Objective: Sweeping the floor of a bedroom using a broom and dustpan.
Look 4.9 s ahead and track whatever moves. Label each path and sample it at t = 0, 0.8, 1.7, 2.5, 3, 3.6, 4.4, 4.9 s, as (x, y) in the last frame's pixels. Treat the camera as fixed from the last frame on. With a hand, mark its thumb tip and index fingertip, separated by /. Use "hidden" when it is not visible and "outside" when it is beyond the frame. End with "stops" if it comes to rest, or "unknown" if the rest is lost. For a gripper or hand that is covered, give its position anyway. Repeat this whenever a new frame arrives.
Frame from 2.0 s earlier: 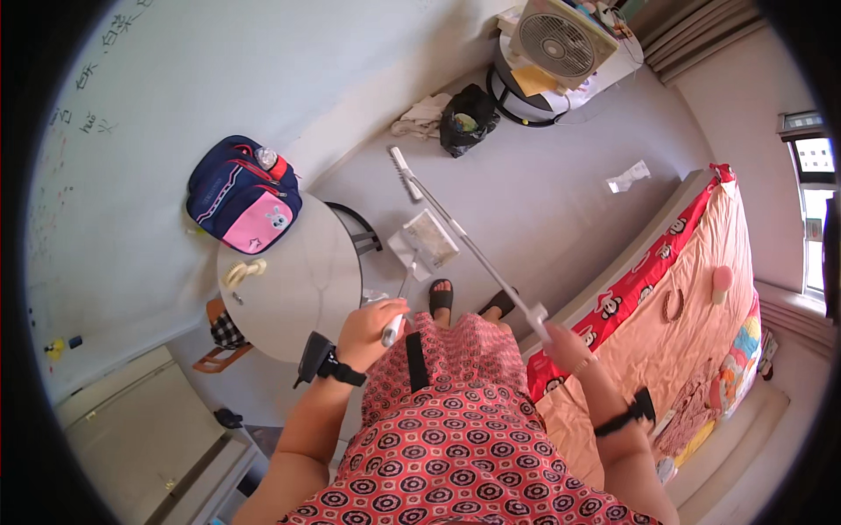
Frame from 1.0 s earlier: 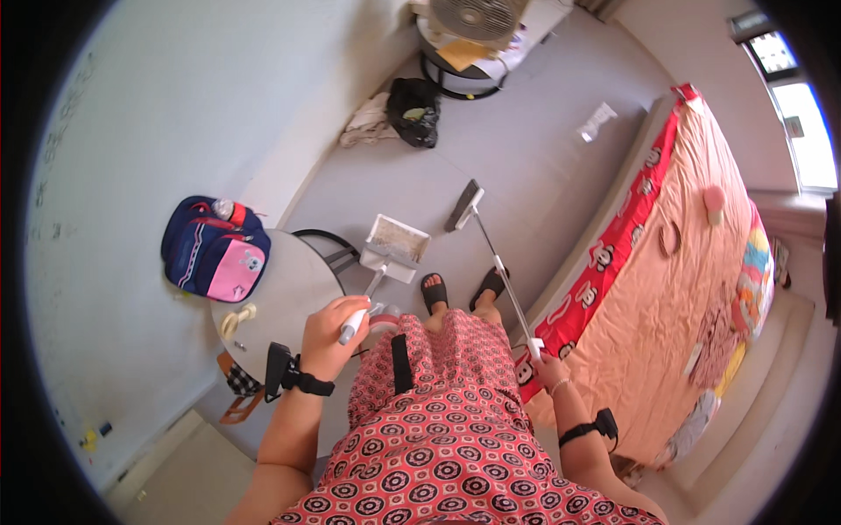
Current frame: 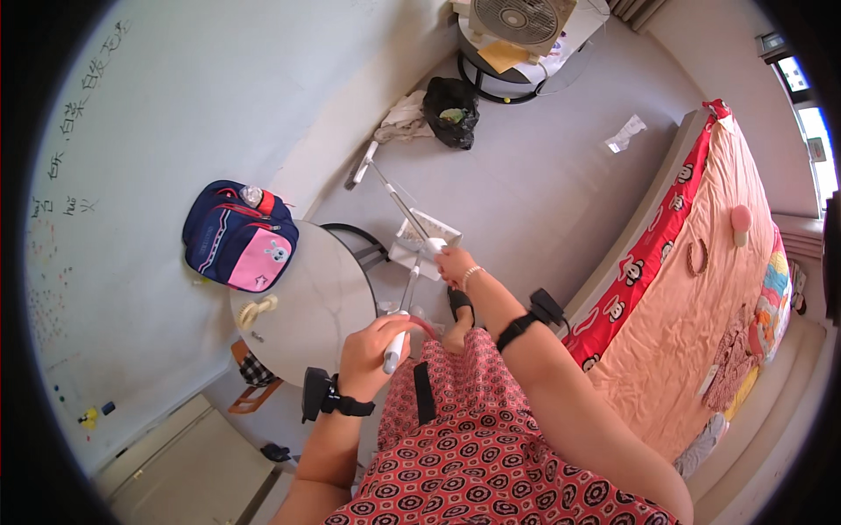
white broom with metal handle: (392, 192) (526, 280) (549, 280) (625, 252) (544, 311) (612, 289) (585, 286) (606, 289)
white long-handled dustpan: (420, 245) (422, 253) (458, 258) (557, 284) (567, 286) (564, 283) (560, 281) (543, 310)
left hand: (407, 341)/(408, 326) (388, 342)/(390, 328) (406, 331)/(410, 317) (511, 292)/(514, 286) (548, 285)/(546, 281) (530, 288)/(531, 285) (521, 292)/(523, 288) (505, 324)/(505, 319)
right hand: (433, 254)/(433, 261) (561, 381)/(559, 379) (564, 379)/(560, 379) (614, 324)/(616, 322) (556, 414)/(556, 412) (604, 395)/(606, 391) (590, 398)/(592, 396) (588, 377)/(595, 370)

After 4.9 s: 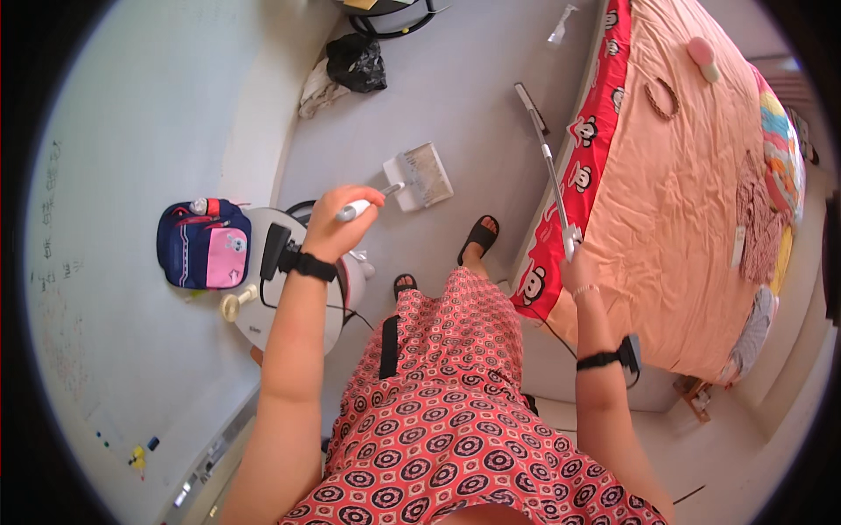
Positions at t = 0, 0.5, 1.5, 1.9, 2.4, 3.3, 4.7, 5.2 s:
white broom with metal handle: (547, 152) (479, 278) (393, 266) (459, 338) (506, 305) (439, 388) (434, 389) (421, 399)
white long-handled dustpan: (417, 179) (362, 289) (357, 269) (387, 319) (422, 395) (408, 405) (363, 421) (345, 431)
left hand: (371, 206)/(375, 202) (317, 294)/(326, 287) (208, 367)/(208, 346) (245, 374)/(245, 357) (318, 431)/(319, 423) (387, 415)/(389, 408) (346, 432)/(348, 426) (341, 439)/(343, 434)
right hand: (567, 261)/(575, 252) (491, 379)/(494, 379) (412, 338)/(411, 344) (463, 418)/(461, 421) (504, 383)/(512, 382) (466, 459)/(474, 456) (473, 460)/(480, 455) (431, 457)/(440, 453)

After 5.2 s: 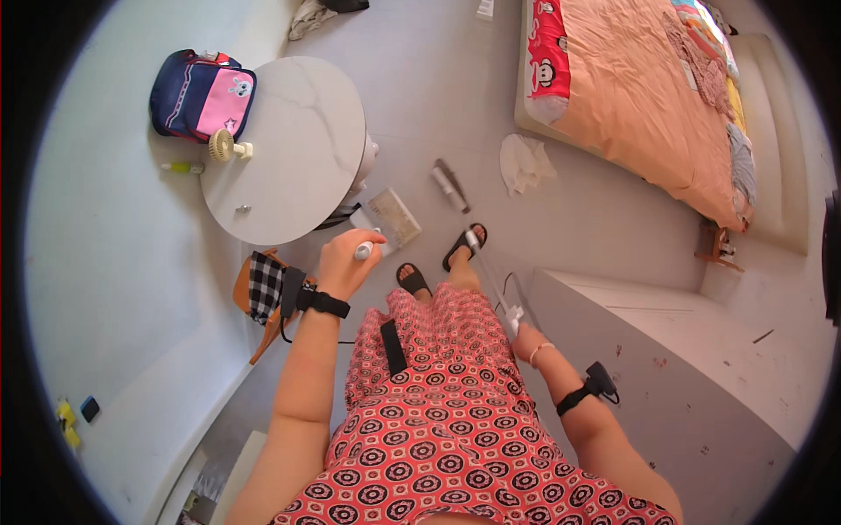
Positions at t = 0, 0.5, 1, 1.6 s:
white broom with metal handle: (472, 240) (456, 256) (491, 169) (554, 119)
white long-handled dustpan: (385, 222) (388, 228) (462, 196) (558, 132)
left hand: (377, 248)/(380, 241) (376, 248)/(373, 238) (442, 223)/(436, 218) (546, 192)/(541, 172)
right hand: (512, 338)/(520, 331) (521, 369)/(526, 365) (542, 281)/(545, 280) (577, 204)/(559, 183)

